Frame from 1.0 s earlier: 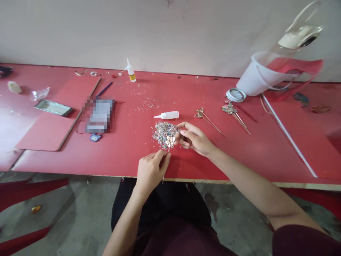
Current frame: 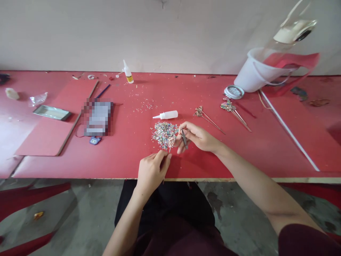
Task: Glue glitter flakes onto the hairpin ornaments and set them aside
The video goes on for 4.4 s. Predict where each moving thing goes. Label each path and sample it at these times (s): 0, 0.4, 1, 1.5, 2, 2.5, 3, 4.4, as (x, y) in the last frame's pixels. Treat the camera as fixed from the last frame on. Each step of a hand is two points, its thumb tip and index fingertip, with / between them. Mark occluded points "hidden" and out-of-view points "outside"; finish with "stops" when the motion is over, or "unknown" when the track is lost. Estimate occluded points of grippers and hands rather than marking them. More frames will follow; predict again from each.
gold single-stem hairpin: (170, 149) (169, 150) (163, 143) (163, 144) (163, 147) stops
metal tweezers: (184, 139) (193, 142) (191, 137) (185, 134) (177, 156) (176, 163) (174, 161) (183, 130)
left hand: (169, 155)/(166, 160) (168, 156)/(166, 161) (163, 148)/(158, 156) (164, 148)/(160, 154) (167, 157)/(172, 155) (169, 163)/(174, 161) (166, 162)/(171, 161) (154, 147)/(154, 151)
right hand: (182, 131)/(182, 135) (185, 130)/(188, 140) (185, 128)/(184, 135) (179, 125)/(179, 134) (171, 148)/(169, 149) (169, 153)/(166, 155) (169, 152)/(166, 155) (179, 129)/(177, 131)

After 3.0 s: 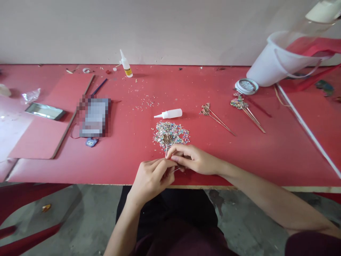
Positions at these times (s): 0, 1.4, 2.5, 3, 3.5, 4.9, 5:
gold single-stem hairpin: (166, 153) (166, 153) (166, 153) (166, 153) (166, 154) (168, 145) (168, 146)
metal tweezers: (177, 169) (188, 133) (190, 127) (185, 126) (183, 121) (185, 127) (186, 127)
left hand: (168, 168)/(174, 168) (155, 151)/(155, 156) unknown
right hand: (172, 158)/(168, 162) (184, 132)/(181, 134) (188, 123)/(185, 123) (186, 125)/(182, 125) (184, 123)/(182, 123) (183, 130)/(181, 129) (182, 130)/(181, 129)

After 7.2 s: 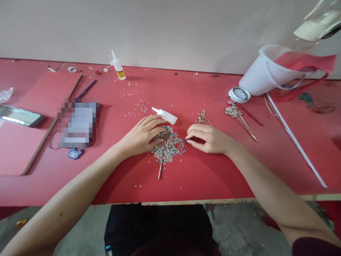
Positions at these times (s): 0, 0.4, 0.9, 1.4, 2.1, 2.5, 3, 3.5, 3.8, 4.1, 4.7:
metal tweezers: (191, 139) (190, 139) hidden hidden hidden hidden (174, 132) (174, 129) hidden hidden hidden
left hand: (163, 140)/(167, 131) (163, 139)/(167, 131) (163, 137)/(166, 133) (162, 135)/(163, 135) (163, 134)/(163, 135) (162, 135)/(163, 135) (165, 137)/(164, 135) (162, 131)/(162, 133) (162, 141)/(165, 141) (160, 140)/(163, 141) (159, 141)/(163, 141)
right hand: (190, 142)/(187, 142) (191, 141)/(188, 140) (190, 141)/(188, 141) (190, 140)/(188, 141) (191, 140)/(188, 140) (190, 139)/(187, 140) (173, 134)/(170, 135) (176, 132)/(172, 130) (176, 136)/(173, 134) (174, 141)/(170, 139) (174, 141)/(170, 140)

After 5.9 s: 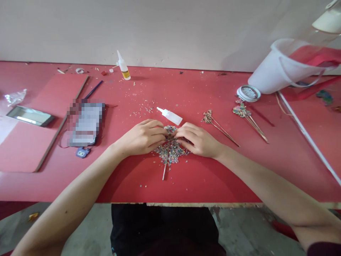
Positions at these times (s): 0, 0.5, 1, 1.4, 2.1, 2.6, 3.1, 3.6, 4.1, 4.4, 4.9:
left hand: (163, 141)/(166, 140) (166, 135)/(167, 135) (166, 136)/(167, 136) (168, 135)/(168, 135) (167, 136)/(167, 138) (164, 137)/(167, 136) (165, 139)/(167, 138) (165, 140)/(165, 140) (164, 140)/(166, 139) stops

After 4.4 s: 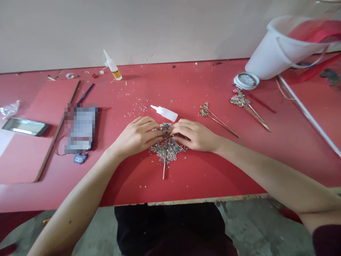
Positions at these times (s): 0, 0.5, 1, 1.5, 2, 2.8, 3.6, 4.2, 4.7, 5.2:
left hand: (161, 138)/(163, 135) (159, 136)/(161, 134) (163, 136)/(165, 133) (163, 136)/(164, 137) (164, 130)/(165, 131) (157, 126)/(156, 127) (158, 123)/(150, 132) stops
right hand: (174, 138)/(172, 138) (174, 139)/(172, 138) (176, 136)/(172, 134) (177, 135)/(174, 138) (179, 130)/(176, 132) (181, 133)/(178, 131) (185, 146)/(184, 146) stops

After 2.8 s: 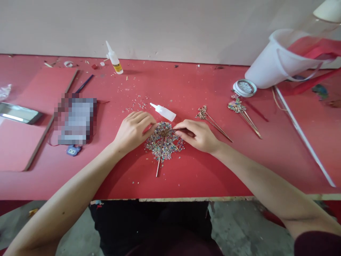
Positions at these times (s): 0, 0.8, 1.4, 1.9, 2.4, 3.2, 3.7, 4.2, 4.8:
left hand: (154, 124)/(153, 125) (156, 121)/(147, 129) stops
right hand: (177, 133)/(174, 131) (181, 146)/(180, 146) (181, 147)/(179, 146) (181, 146)/(179, 147) (180, 146)/(179, 147) (180, 147)/(178, 146) stops

